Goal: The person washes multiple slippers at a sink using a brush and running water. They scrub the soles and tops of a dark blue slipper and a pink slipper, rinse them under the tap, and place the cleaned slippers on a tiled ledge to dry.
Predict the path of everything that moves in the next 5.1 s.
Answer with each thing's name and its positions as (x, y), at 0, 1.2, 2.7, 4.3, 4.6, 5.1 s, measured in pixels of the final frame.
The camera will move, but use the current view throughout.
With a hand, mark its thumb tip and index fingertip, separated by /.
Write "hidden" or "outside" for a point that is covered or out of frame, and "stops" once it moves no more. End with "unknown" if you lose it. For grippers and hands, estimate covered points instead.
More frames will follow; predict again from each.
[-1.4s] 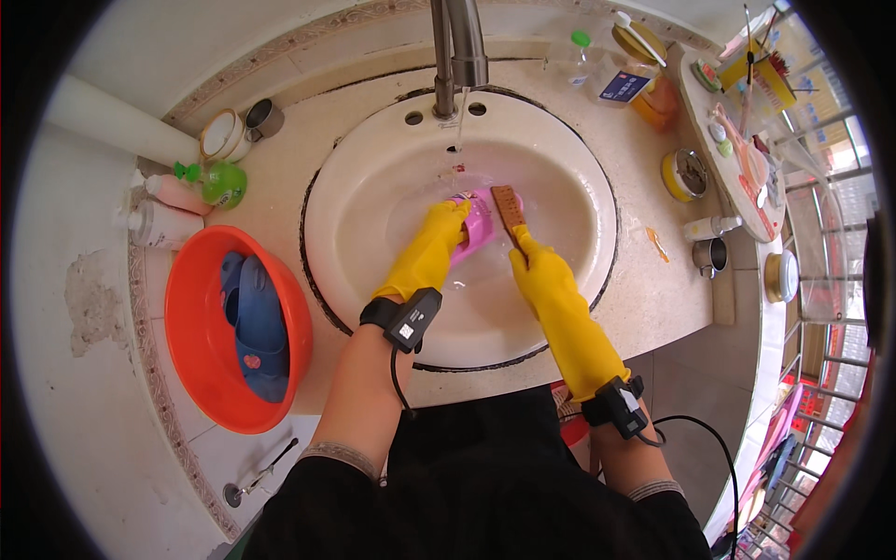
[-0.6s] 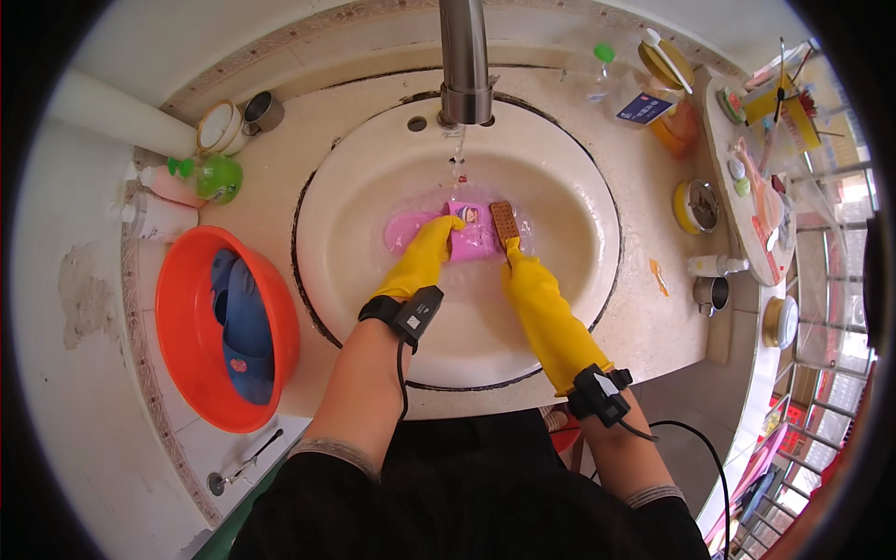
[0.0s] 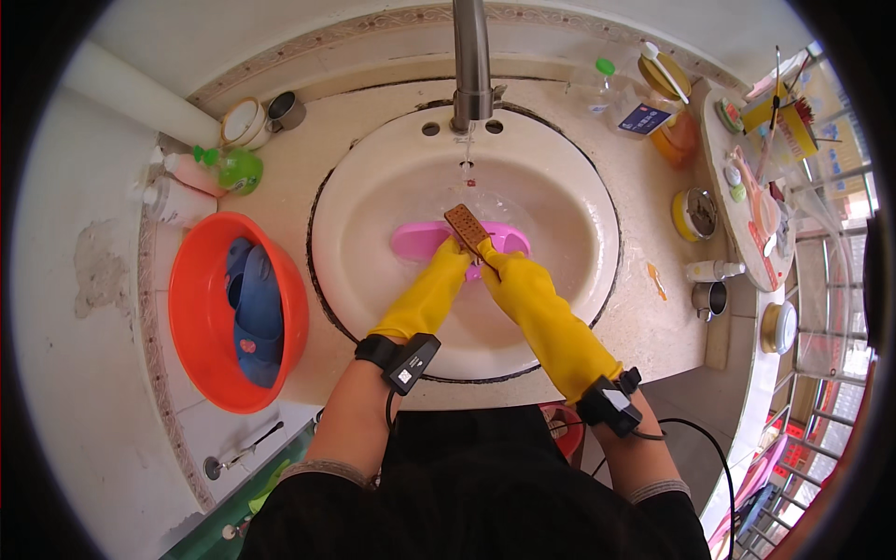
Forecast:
pink slipper: (459, 244) (461, 241) (480, 251) (486, 222) (476, 223) (472, 243)
wooden scrub brush: (475, 238) (511, 239) (554, 245) (532, 216) (524, 218) (520, 247)
left hand: (476, 245)/(475, 231) (485, 259)/(476, 234) (486, 260)/(479, 221) (483, 191)/(476, 177) (475, 179)/(465, 184) (481, 173)/(468, 197)
right hand: (501, 269)/(499, 248) (517, 270)/(512, 248) (556, 277)/(561, 253) (529, 246)/(531, 225) (522, 257)/(524, 236) (518, 280)/(518, 259)

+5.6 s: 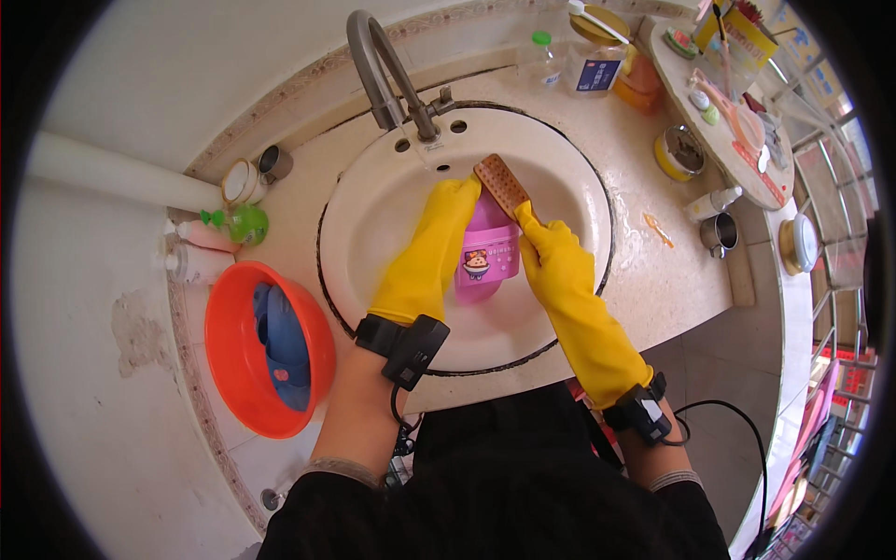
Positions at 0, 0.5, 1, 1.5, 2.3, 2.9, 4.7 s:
pink slipper: (484, 249) (478, 243) (479, 241) (473, 241) (470, 235) (438, 236) (489, 287)
wooden scrub brush: (512, 200) (509, 190) (531, 187) (511, 191) (538, 223) (478, 247) (539, 259)
left hand: (469, 167)/(472, 189) (466, 175)/(460, 197) (465, 176)/(466, 201) (453, 173)/(450, 199) (466, 166)/(466, 179) (410, 237)/(389, 226) (498, 302)/(481, 260)
right hand: (531, 245)/(522, 212) (521, 230)/(516, 201) (539, 229)/(540, 197) (520, 232)/(517, 204) (539, 250)/(541, 228) (487, 267)/(488, 252) (553, 270)/(549, 257)

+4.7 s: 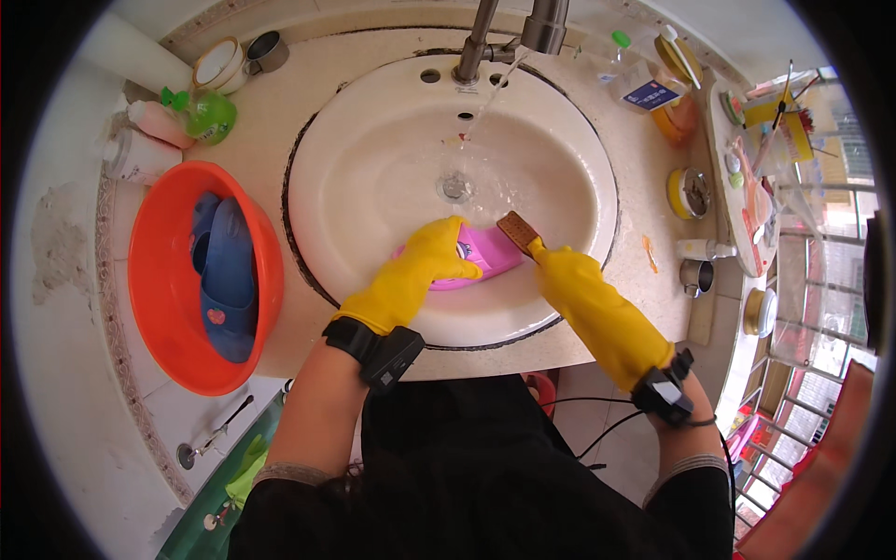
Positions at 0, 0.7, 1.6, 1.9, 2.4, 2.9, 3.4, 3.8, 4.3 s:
pink slipper: (469, 256) (473, 257) (473, 254) (470, 252) (472, 253) (473, 254) (471, 255) (463, 231) (451, 166)
wooden scrub brush: (529, 242) (530, 235) (523, 226) (519, 228) (529, 229) (550, 244) (528, 227) (560, 215) (522, 199)
left hand: (476, 274)/(466, 224) (477, 277)/(465, 232) (477, 276)/(462, 231) (473, 275)/(458, 227) (474, 275)/(457, 228) (474, 276)/(460, 230) (471, 275)/(458, 232) (470, 256)/(456, 203) (449, 207)/(422, 145)
right hand: (544, 258)/(539, 243) (547, 251)/(541, 241) (541, 245)/(529, 226) (547, 251)/(533, 232) (548, 244)/(539, 229) (558, 258)/(549, 240) (539, 244)/(535, 229) (573, 238)/(570, 214) (512, 171)/(505, 178)

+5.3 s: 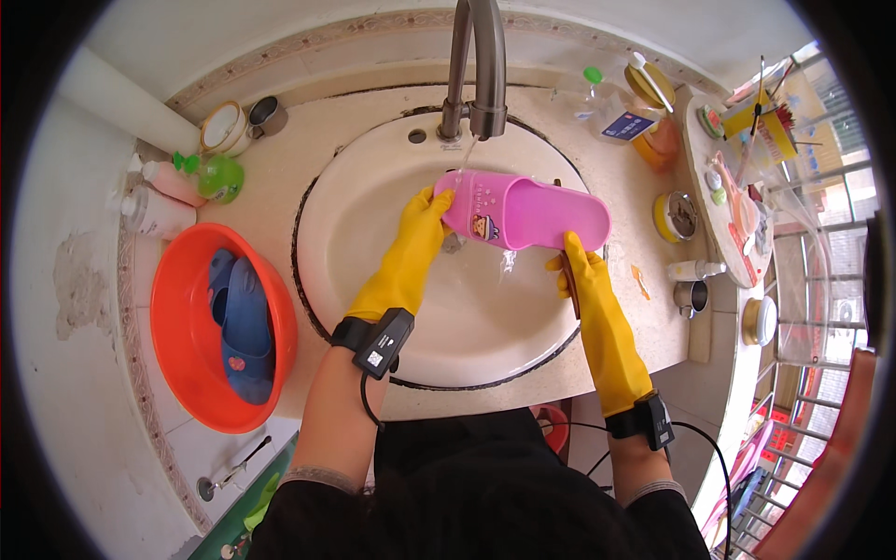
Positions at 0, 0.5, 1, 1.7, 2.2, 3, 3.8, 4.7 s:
pink slipper: (518, 213) (469, 206) (469, 218) (453, 215) (477, 222) (464, 216) (452, 221) (427, 246)
wooden scrub brush: (570, 277) (560, 280) (534, 248) (500, 252) (462, 218) (456, 231) (454, 239) (502, 251)
left hand: (447, 191)/(451, 183) (409, 170)/(414, 153) (465, 182)/(469, 168) (450, 160)/(435, 140) (458, 137)/(474, 150) (456, 126)/(465, 155) (454, 188)/(456, 172) (408, 255)/(399, 217)
right hand: (568, 233)/(555, 253) (553, 271)/(553, 258) (536, 264)/(535, 247) (502, 274)/(504, 251) (469, 265)/(470, 232) (453, 262)/(467, 236) (455, 269)/(468, 239) (509, 306)/(515, 264)

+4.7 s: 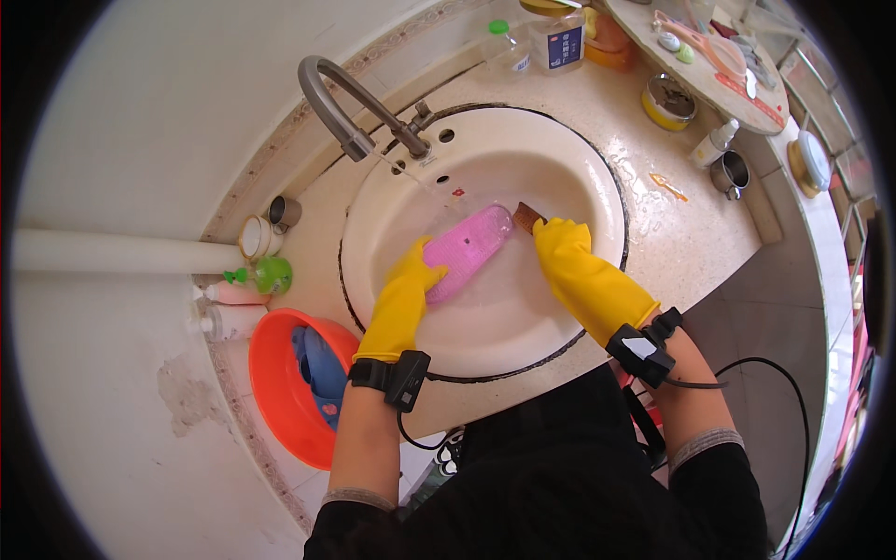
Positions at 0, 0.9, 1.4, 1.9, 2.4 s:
pink slipper: (462, 252) (467, 242) (462, 278) (458, 291) (463, 288)
wooden scrub brush: (535, 224) (509, 247) stops
small orange pick: (668, 186) (667, 181) (570, 191) (458, 225) (460, 219)
left hand: (446, 268)/(427, 239) (471, 270)/(447, 240) (474, 261)/(448, 247) stops
right hand: (557, 272)/(546, 230) (665, 181)/(673, 177) (568, 195)/(570, 189) (456, 229)/(461, 225) (458, 224)/(463, 220)

